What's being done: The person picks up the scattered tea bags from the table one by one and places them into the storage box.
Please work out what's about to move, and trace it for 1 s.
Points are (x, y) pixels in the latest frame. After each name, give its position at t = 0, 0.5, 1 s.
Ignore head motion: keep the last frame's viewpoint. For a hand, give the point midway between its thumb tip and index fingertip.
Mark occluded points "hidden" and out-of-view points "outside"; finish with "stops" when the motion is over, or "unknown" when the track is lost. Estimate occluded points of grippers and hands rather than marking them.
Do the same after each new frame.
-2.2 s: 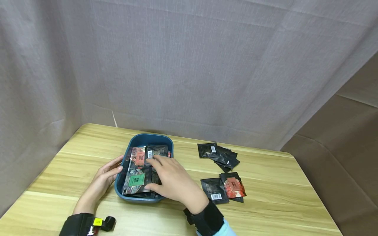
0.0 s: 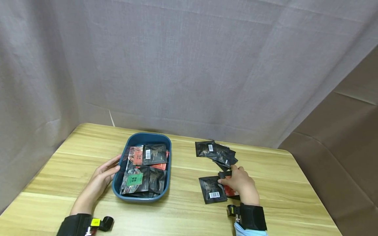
red-label tea bag: (229, 186) (229, 184) (221, 174)
right hand: (231, 173) (234, 171) (224, 164)

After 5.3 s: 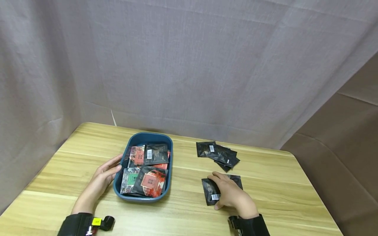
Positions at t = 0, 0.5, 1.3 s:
black tea bag with barcode: (213, 191) (214, 187) (196, 164)
right hand: (217, 191) (219, 187) (199, 163)

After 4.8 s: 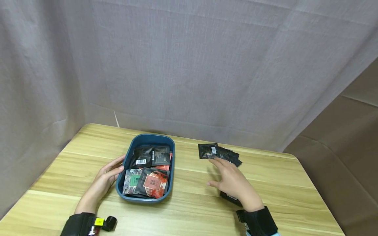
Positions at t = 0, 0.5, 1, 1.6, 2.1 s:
black tea bag with green-label front: (230, 196) (231, 189) (230, 189) (220, 189) (190, 156)
right hand: (214, 170) (234, 187) (234, 188) (225, 179) (197, 154)

